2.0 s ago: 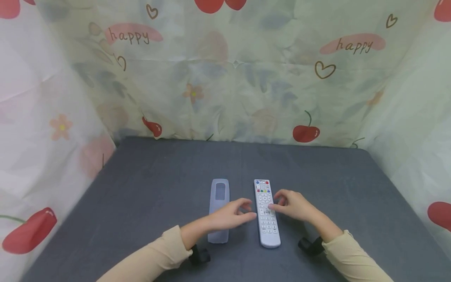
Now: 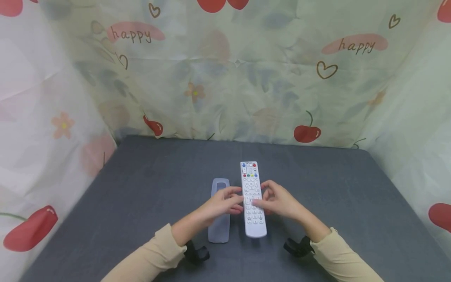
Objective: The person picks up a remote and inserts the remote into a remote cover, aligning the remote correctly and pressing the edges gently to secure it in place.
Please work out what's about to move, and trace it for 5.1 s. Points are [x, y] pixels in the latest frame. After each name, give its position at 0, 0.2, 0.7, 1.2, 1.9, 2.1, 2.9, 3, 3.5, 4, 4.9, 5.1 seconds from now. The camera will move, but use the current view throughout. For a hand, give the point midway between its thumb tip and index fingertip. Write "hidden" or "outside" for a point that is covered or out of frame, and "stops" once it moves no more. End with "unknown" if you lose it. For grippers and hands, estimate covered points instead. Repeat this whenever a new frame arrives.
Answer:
white remote control: [252, 199] [251, 196] [249, 193] [248, 191] [250, 183] [246, 189] [243, 195] [243, 194] [242, 190] [242, 191] [247, 186] [246, 185]
left hand: [242, 191] [241, 189] [237, 186] [237, 184] [238, 180] [240, 181] [237, 183] [237, 182] [235, 181] [235, 182] [213, 186] [212, 189]
right hand: [255, 194] [254, 191] [252, 188] [251, 189] [250, 183] [249, 187] [251, 184] [251, 183] [249, 179] [247, 182] [252, 179] [251, 178]

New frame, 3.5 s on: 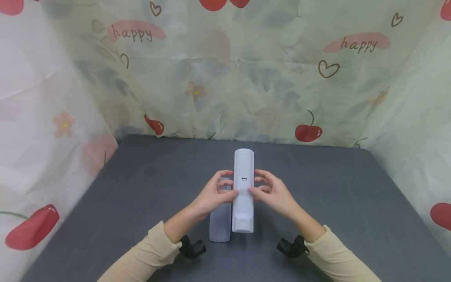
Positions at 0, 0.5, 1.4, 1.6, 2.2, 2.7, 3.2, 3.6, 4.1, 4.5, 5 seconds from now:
white remote control: [243, 190] [244, 190] [248, 185] [248, 184] [244, 173] [242, 170] [240, 171] [237, 171] [234, 171] [231, 171] [228, 171]
left hand: [236, 180] [236, 181] [214, 185] [213, 189] [214, 191] [214, 191] [214, 191] [213, 188] stops
right hand: [250, 178] [248, 181] [253, 178] [252, 177] [249, 169] [247, 167] [245, 167] [242, 168] [240, 167] [236, 164] [232, 164]

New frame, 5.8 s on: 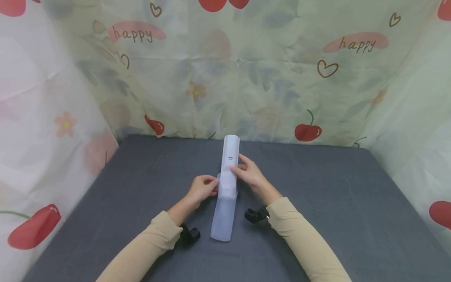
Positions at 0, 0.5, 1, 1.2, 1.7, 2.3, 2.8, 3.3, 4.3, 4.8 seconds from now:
white remote control: [229, 168] [237, 165] [238, 168] [238, 167] [232, 159] [235, 161] [236, 161] [238, 165] [249, 161] [245, 167]
translucent silicone remote cover: [225, 207] [232, 208] [235, 211] [236, 211] [235, 204] [237, 204] [239, 204] [237, 206] [240, 201] [238, 205]
left hand: [219, 180] [228, 176] [233, 179] [233, 178] [229, 172] [232, 172] [233, 173] [234, 176] stops
right hand: [234, 160] [241, 157] [242, 159] [241, 159] [246, 179] [247, 180] [247, 176] [247, 167] [251, 162] [247, 166]

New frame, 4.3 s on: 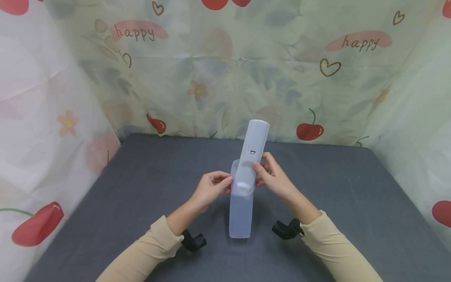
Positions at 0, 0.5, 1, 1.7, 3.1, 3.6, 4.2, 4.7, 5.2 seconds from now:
white remote control: [251, 160] [247, 166] [245, 166] [237, 162] [242, 170] [252, 166] [250, 166] [248, 169] [238, 167]
right hand: [253, 161] [249, 165] [248, 165] [249, 179] [249, 166] [254, 159] [251, 158] [250, 159] [251, 165]

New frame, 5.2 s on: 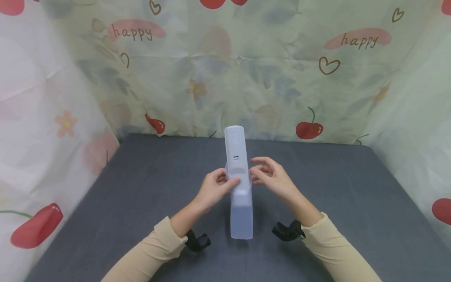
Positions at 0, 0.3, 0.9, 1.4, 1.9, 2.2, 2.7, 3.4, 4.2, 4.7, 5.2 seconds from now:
white remote control: [237, 167] [238, 166] [241, 168] [242, 170] [247, 173] [251, 167] [249, 171] [247, 174] [242, 170] stops
right hand: [250, 165] [249, 178] [252, 174] [252, 174] [252, 160] [256, 157] [253, 159] [251, 163] [253, 177] [253, 174] [252, 172]

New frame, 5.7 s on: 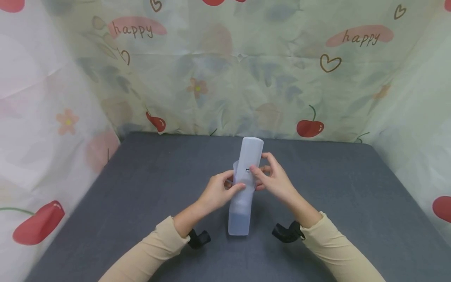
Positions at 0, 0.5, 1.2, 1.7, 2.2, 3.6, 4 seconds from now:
left hand: [243, 180] [237, 174] [236, 171] [243, 177] [239, 173] [242, 176] [245, 178]
right hand: [251, 161] [257, 158] [252, 161] [251, 165] [253, 177] [254, 175] [255, 162]

